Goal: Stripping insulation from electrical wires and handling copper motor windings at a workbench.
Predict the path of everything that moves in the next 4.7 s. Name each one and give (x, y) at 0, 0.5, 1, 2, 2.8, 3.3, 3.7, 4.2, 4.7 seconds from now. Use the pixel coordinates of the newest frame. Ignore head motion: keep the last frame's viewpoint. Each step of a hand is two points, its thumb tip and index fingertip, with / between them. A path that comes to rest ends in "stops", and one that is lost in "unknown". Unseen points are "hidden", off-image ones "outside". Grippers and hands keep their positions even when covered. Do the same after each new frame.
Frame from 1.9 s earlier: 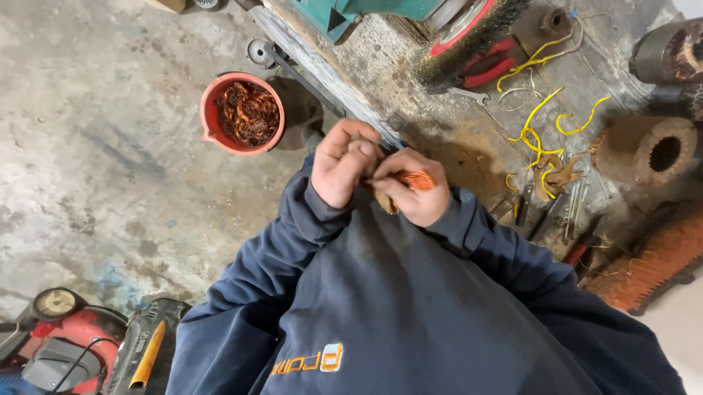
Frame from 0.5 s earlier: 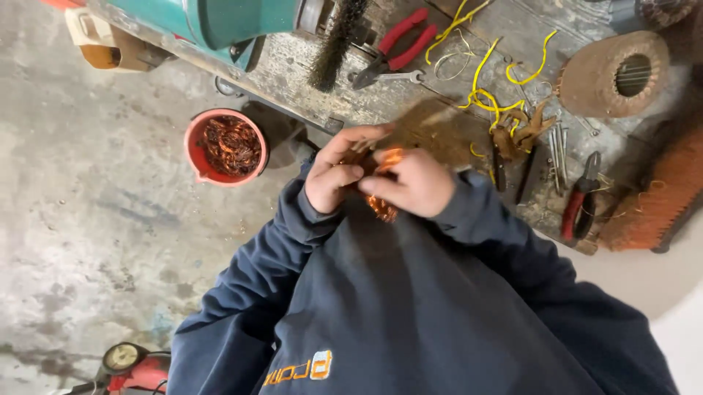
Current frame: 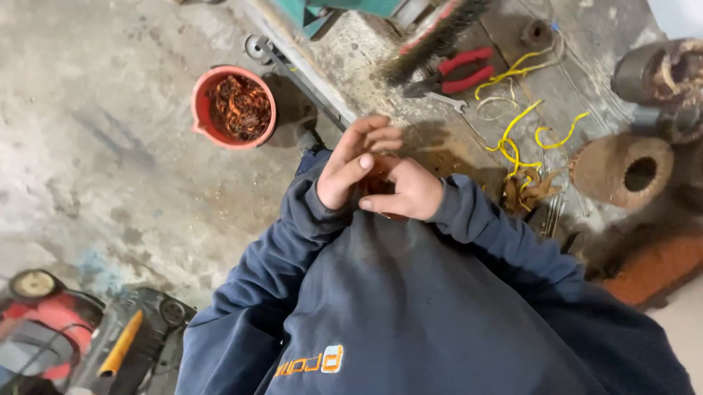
copper winding bundle: (379, 184) (345, 172) (228, 161) hidden hidden hidden hidden hidden hidden
loop of white string: (497, 108) (497, 108) (497, 108) (497, 108) (497, 108) (538, 79) (603, 162) (534, 211) (546, 196)
left hand: (369, 159)/(386, 122) (329, 176)/(346, 166) (183, 130)/(194, 126) (290, 160)/(289, 156) (498, 96)/(510, 84) (536, 80)/(545, 71) (599, 151)/(611, 149) (514, 219)/(541, 217) (534, 176)/(554, 168)
right hand: (367, 204)/(362, 185) (347, 207)/(335, 189) (344, 181)/(339, 166) (424, 199)/(421, 185) (556, 209)/(571, 190) (579, 201)/(583, 197) (564, 216)/(574, 206) (528, 220)/(528, 207) (534, 215)/(522, 211)

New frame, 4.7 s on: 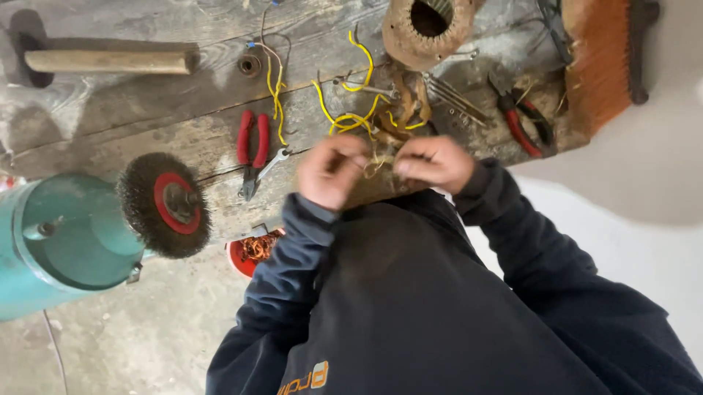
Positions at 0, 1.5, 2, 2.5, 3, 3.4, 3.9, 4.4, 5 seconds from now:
loop of white string: (377, 165) (397, 92) (397, 92) hidden hidden hidden hidden hidden hidden
short yellow-sleeved copper wire: (349, 121) (413, 253) (402, 208) (395, 238) (393, 257) (455, 209) (399, 204) (385, 229) (387, 222)
short yellow insulation piece: hidden hidden hidden hidden hidden outside (345, 164) stops
left hand: (358, 160)/(355, 146) (354, 286)/(353, 277) (327, 185)/(317, 164) (382, 232)/(371, 210) (389, 249)/(367, 252) (313, 317)/(314, 314) (350, 191)/(348, 187) (344, 234)/(352, 263) (387, 225)/(369, 218)
right hand: (404, 165)/(399, 168) (434, 251)/(431, 239) (414, 211)/(411, 202) (399, 234)/(395, 220) (396, 259)/(393, 248) (441, 240)/(447, 238) (403, 204)/(406, 216) (400, 229)/(400, 225) (397, 223)/(395, 216)

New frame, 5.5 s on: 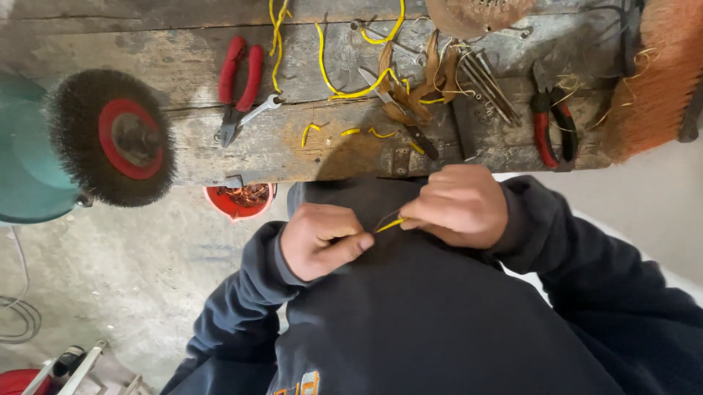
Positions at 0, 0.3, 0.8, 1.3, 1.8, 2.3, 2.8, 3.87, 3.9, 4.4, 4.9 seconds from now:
short yellow-sleeved copper wire: (388, 225) (389, 223) (389, 249) (329, 188) (329, 220) (266, 243) hidden hidden hidden hidden hidden
long yellow-sleeved wire: (334, 92) (334, 92) (334, 92) (334, 92) (334, 92) (334, 92) (334, 92) (334, 92) (334, 92) (334, 92) (347, 85)
bent yellow insulation piece: (309, 131) (309, 131) (309, 131) (309, 131) (309, 131) (309, 131) (309, 131) (309, 122) (309, 120) (384, 126) hidden
curved yellow insulation piece: hidden hidden hidden (447, 134) (455, 121) stops
left hand: (368, 244)/(351, 248) (368, 258)/(351, 240) (388, 267)/(351, 264) (330, 201)/(331, 211) (338, 229)/(343, 237) (264, 263)/(255, 251) (232, 246)/(235, 244) (299, 147)/(292, 122) (305, 141)/(298, 112) (381, 143)/(387, 101) (344, 93)/(346, 83)
right hand: (407, 230)/(411, 215) (408, 225)/(403, 210) (406, 244)/(403, 231) (451, 151)/(446, 129) (338, 201)/(315, 206) (299, 210)/(323, 224) (301, 193)/(298, 185) (380, 157)/(380, 144) (382, 153)/(382, 142) (457, 109)/(462, 96) (422, 142)/(419, 128)

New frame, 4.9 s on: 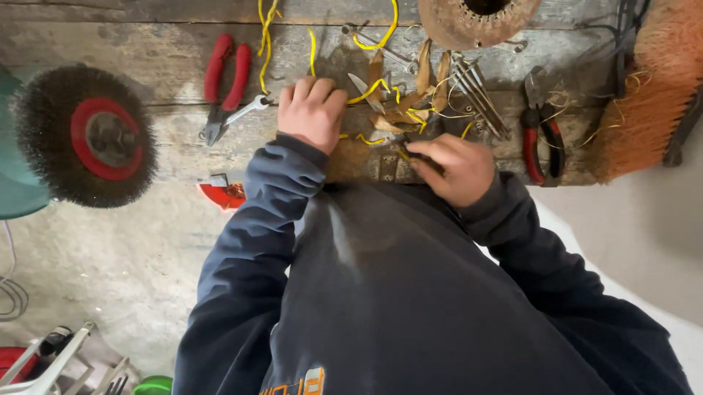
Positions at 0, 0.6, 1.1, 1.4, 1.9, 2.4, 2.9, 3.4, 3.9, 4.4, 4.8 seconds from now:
long yellow-sleeved wire: (343, 99) (337, 173) (334, 267) (206, 203) (310, 116) stops
copper wire with yellow sleeve remnants: hidden hidden hidden (467, 193) (375, 202) (362, 252) (381, 208) (372, 213) (368, 241) (348, 265) (360, 235)
straight yellow insulation piece: hidden hidden hidden hidden hidden hidden hidden hidden hidden (492, 181) (428, 118)
left hand: (339, 107)/(342, 97) (339, 189)/(347, 171) (319, 278)/(324, 265) (243, 243)/(248, 229) (366, 245)/(354, 232) (354, 267)/(320, 263) (314, 178)/(303, 170) (353, 219)/(356, 190) (338, 252)/(344, 240) (310, 274)/(314, 268) (325, 254)/(328, 244)
right hand: (414, 163)/(411, 149) (356, 190)/(356, 163) (401, 268)/(404, 245) (472, 203)/(481, 189) (396, 216)/(398, 204) (384, 256)/(384, 238) (405, 223)/(410, 209) (387, 223)/(383, 207) (389, 245)/(387, 226) (504, 206)/(502, 191) (435, 177)/(422, 161)

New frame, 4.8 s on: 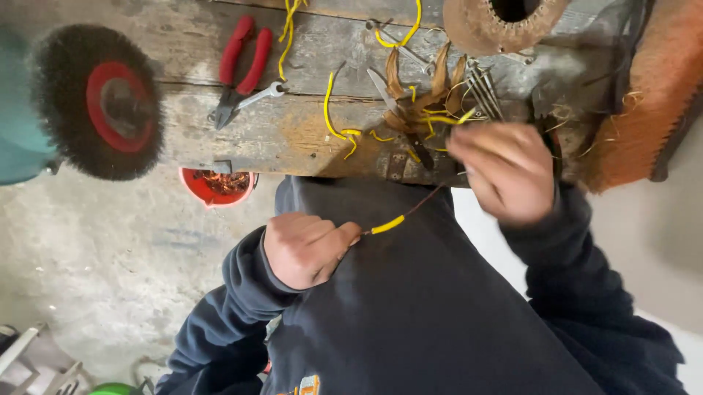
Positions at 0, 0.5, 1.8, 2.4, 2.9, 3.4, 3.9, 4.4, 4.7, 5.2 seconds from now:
long yellow-sleeved wire: (327, 110) (327, 110) (327, 110) (327, 110) (327, 110) (327, 110) (327, 110) (327, 110) (327, 110) (346, 91)
copper wire with yellow sleeve remnants: (389, 224) (378, 221) (171, 260) (218, 215) hidden hidden hidden hidden hidden hidden
straight yellow insulation piece: (445, 118) (456, 98) stops
left hand: (351, 242)/(356, 231) (335, 247)/(336, 236) (170, 271)/(174, 238) (216, 222)/(219, 219) (211, 221)/(208, 221) (259, 196)/(259, 189) (367, 150)/(376, 119) (401, 151)/(400, 134) (404, 159)/(394, 154) (352, 112)/(344, 94)
right hand: (466, 170)/(457, 153) (423, 205)/(426, 189) (183, 277)/(172, 263) (206, 230)/(181, 202) (272, 200)/(262, 183) (363, 176)/(360, 159) (400, 146)/(400, 135) (419, 147)/(417, 134) (412, 161)/(416, 145) (392, 154)/(401, 146)

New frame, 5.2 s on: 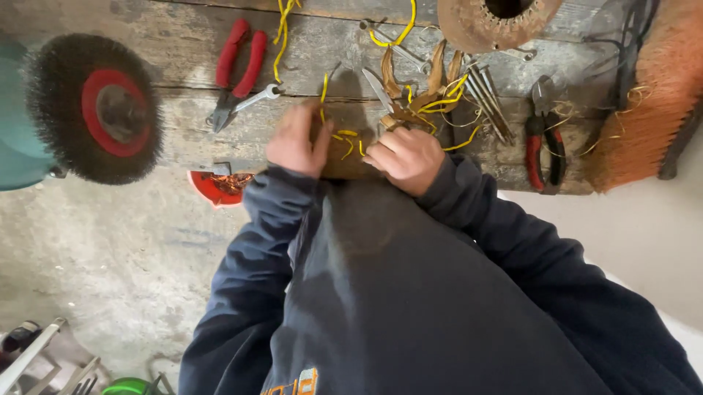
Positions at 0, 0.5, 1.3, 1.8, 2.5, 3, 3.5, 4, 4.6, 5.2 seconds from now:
long yellow-sleeved wire: (323, 101) (338, 101) (282, 97) (274, 103) (274, 103) (274, 103) (274, 105) (293, 123) (279, 129) (279, 129)
straight yellow insulation piece: (443, 102) (443, 102) (443, 102) (434, 104) (360, 161) (360, 171) (270, 129) hidden hidden hidden
left hand: (328, 122)/(319, 105) (334, 128)/(336, 100) (305, 150)/(313, 135) (333, 151)/(340, 134) (359, 176)/(355, 157) (340, 163)/(334, 161) (257, 130)/(254, 121) (289, 136)/(283, 112) (330, 153)/(332, 135) (313, 162)/(322, 145)
right hand: (367, 163)/(374, 156) (361, 156)/(359, 145) (485, 109)/(491, 95) (443, 108)/(447, 93) (379, 164)/(369, 155) (375, 182)/(373, 176) (408, 124)/(409, 119) (418, 111)/(428, 104) (418, 114)/(424, 110) (382, 179)/(383, 171)

